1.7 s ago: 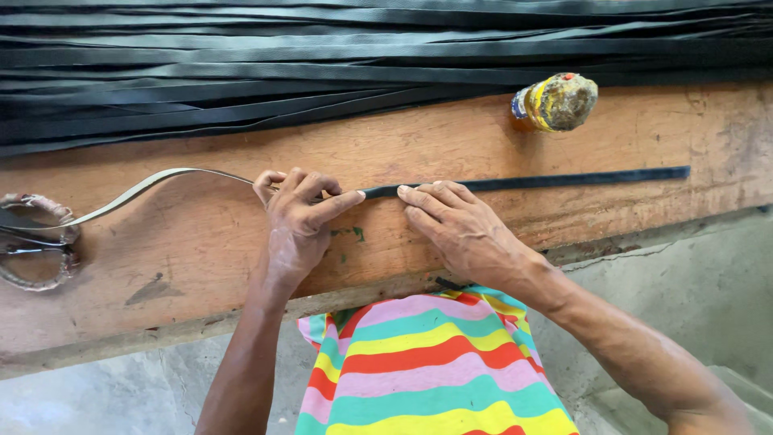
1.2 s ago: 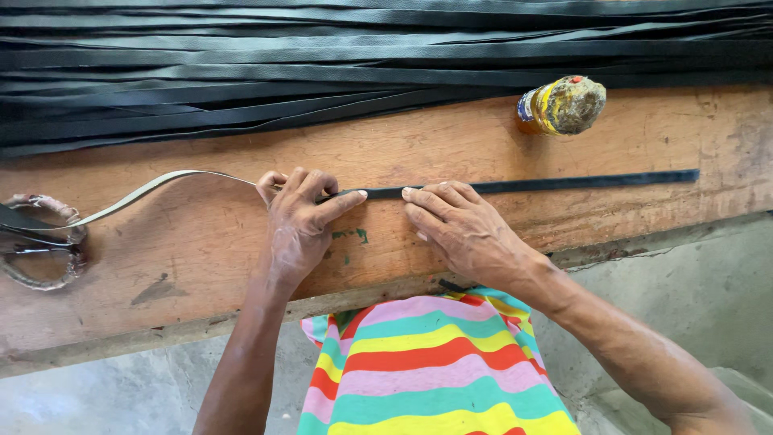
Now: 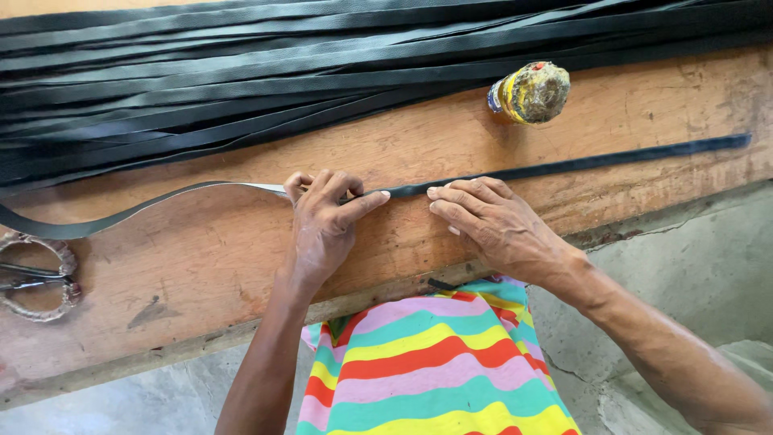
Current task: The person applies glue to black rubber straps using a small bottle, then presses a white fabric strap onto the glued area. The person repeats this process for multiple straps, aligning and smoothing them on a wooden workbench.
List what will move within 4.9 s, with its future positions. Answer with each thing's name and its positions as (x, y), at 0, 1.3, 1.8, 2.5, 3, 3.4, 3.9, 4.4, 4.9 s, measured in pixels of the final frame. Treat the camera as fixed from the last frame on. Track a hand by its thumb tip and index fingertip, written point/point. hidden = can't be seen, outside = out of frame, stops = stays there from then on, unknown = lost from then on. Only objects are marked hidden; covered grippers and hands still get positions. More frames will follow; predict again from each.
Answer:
long black strap with white fabric backing and red tip: (406, 190) (374, 193) (373, 194) (350, 197) (336, 197) (401, 183) (428, 183) (425, 185) (409, 183)
left hand: (354, 207)/(388, 198) (330, 214)/(356, 202) (323, 217)/(355, 205) (300, 217)/(332, 206) (300, 223)/(331, 206) (339, 209)/(368, 198) (371, 203)/(412, 190) (365, 204)/(405, 194) (370, 205)/(405, 192)
right hand: (455, 231)/(435, 207) (439, 231)/(403, 207) (427, 228)/(393, 199) (404, 237)/(380, 213) (388, 231)/(349, 193) (517, 210)/(488, 171) (480, 206)/(455, 185) (478, 209)/(451, 187) (448, 225)/(427, 193)

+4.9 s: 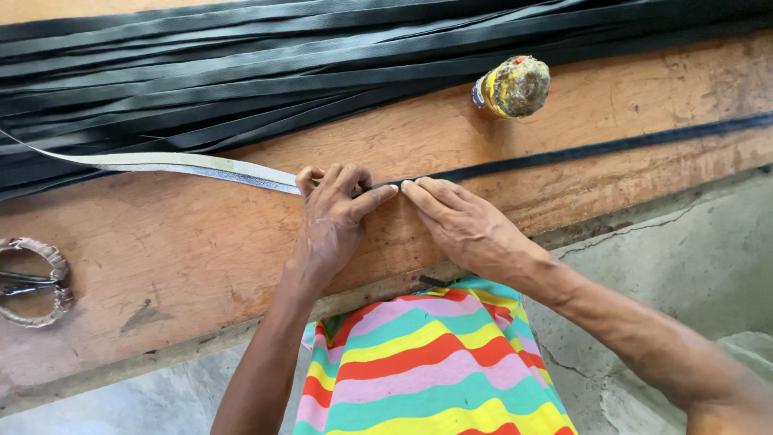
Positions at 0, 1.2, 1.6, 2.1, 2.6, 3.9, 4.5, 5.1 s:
long black strap with white fabric backing and red tip: (399, 184) (371, 190) (348, 194) (340, 197) (394, 189) (380, 192) (368, 188) (358, 195)
left hand: (360, 206)/(394, 192) (330, 219)/(361, 196) (298, 220)/(331, 203) (298, 220)/(330, 205) (362, 208)/(384, 194) (334, 214)/(368, 200) (335, 214)/(362, 193) (316, 225)/(342, 202)
right hand: (438, 224)/(417, 193) (419, 230)/(382, 200) (415, 230)/(378, 209) (394, 234)/(357, 201) (425, 218)/(402, 190) (436, 223)/(396, 189) (411, 229)/(396, 207) (417, 226)/(385, 201)

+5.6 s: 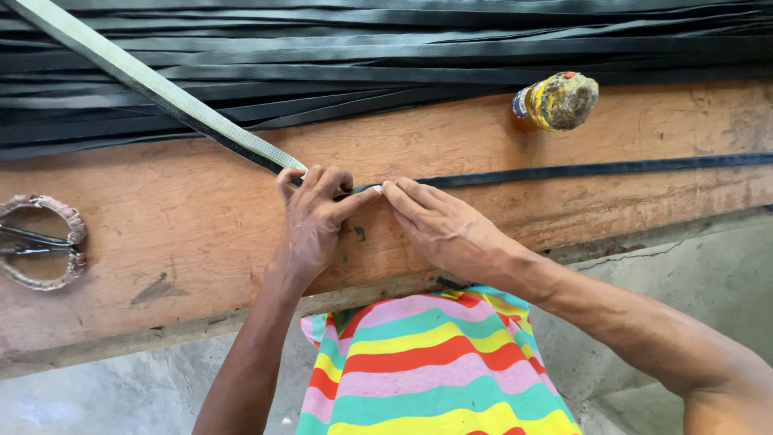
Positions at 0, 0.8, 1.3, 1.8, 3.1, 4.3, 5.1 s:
long black strap with white fabric backing and red tip: (374, 186) (360, 194) (450, 185) (445, 185) (410, 184) (381, 189) (368, 189)
left hand: (347, 212)/(379, 191) (319, 218)/(355, 202) (408, 206)/(445, 189) (388, 201)/(427, 193) (355, 205)/(391, 191) (323, 211)/(362, 192) (330, 216)/(366, 194)
right hand: (422, 234)/(403, 203) (418, 229)/(378, 196) (485, 234)/(466, 205) (497, 225)/(474, 205) (466, 227)/(440, 200) (420, 230)/(412, 209) (410, 231)/(387, 197)

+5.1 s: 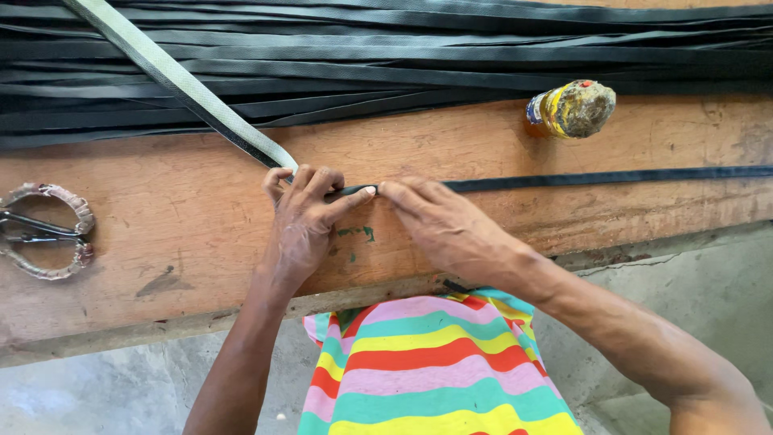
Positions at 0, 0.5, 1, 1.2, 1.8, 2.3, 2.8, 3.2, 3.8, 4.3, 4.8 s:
long black strap with white fabric backing and red tip: (374, 188) (361, 190) (353, 192) (370, 191) (479, 190) (473, 192) (458, 191) (446, 192) (438, 192) (420, 192) (413, 193)
left hand: (336, 215)/(372, 193) (311, 209)/(343, 199) (309, 215)/(347, 199) (328, 211)/(361, 187) (424, 204)/(465, 197) (418, 206)/(459, 196) (407, 202)/(449, 196) (392, 202)/(430, 198) (388, 212)/(426, 199) (369, 220)/(404, 197) (365, 216)/(400, 200)
right hand: (416, 231)/(393, 197) (414, 228)/(395, 210) (384, 226)/(363, 193) (416, 227)/(389, 194) (514, 221)/(495, 202) (506, 222)/(491, 202) (490, 233)/(473, 205) (490, 231)/(471, 206) (473, 228)/(452, 194) (470, 236)/(449, 211) (467, 233)/(433, 199)

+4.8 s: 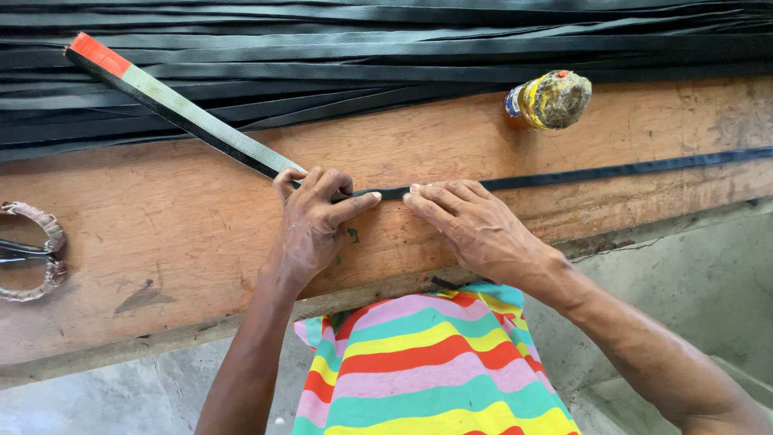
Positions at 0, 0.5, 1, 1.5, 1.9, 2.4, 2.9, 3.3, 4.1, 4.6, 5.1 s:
long black strap with white fabric backing and red tip: (391, 193) (383, 194) (367, 197) (365, 198) (362, 197) (412, 190) (427, 191) (415, 195) (398, 195) (389, 197) (370, 199)
left hand: (344, 218)/(378, 201) (348, 225)/(374, 199) (317, 214)/(346, 199) (318, 218)/(345, 200) (322, 220)/(348, 201) (370, 216)/(390, 195) (383, 211)/(416, 194) (357, 210)/(393, 202) (356, 214)/(389, 200) (334, 218)/(362, 204) (333, 220)/(363, 204)
right hand: (447, 232)/(412, 199) (414, 241)/(405, 220) (415, 240)/(403, 219) (415, 238)/(404, 218) (408, 235)/(377, 199) (453, 211)/(437, 197) (460, 232)/(440, 206) (468, 230)/(441, 205) (435, 241)/(419, 213) (444, 233)/(418, 211) (418, 239)/(384, 207)

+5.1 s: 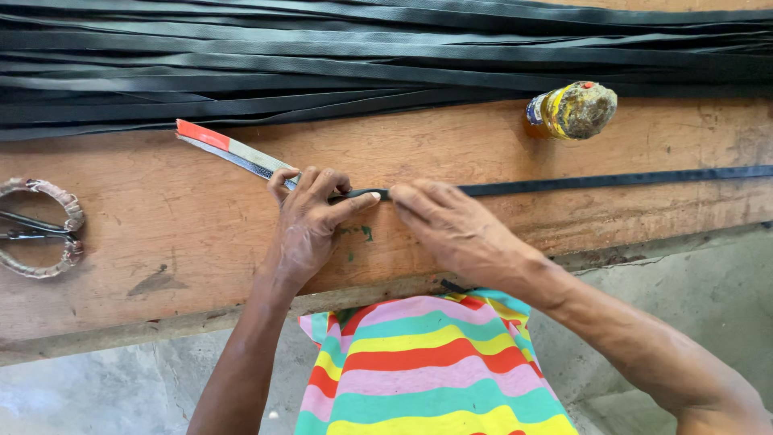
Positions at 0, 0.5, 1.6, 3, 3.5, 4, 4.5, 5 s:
long black strap with white fabric backing and red tip: (384, 195) (374, 194) (518, 186) (516, 187) (519, 188) (511, 186) (509, 189) (551, 185)
left hand: (345, 214)/(376, 200) (319, 217)/(348, 200) (386, 208)/(423, 186) (340, 208)/(376, 198) (342, 214)/(377, 200) (321, 212)/(350, 197) (320, 216)/(348, 202) (388, 213)/(415, 196)
right hand: (429, 237)/(397, 203) (428, 237)/(401, 212) (465, 223)/(440, 198) (448, 241)/(425, 210) (424, 236)/(404, 199) (410, 234)/(395, 214) (402, 233)/(378, 204) (465, 235)/(429, 194)

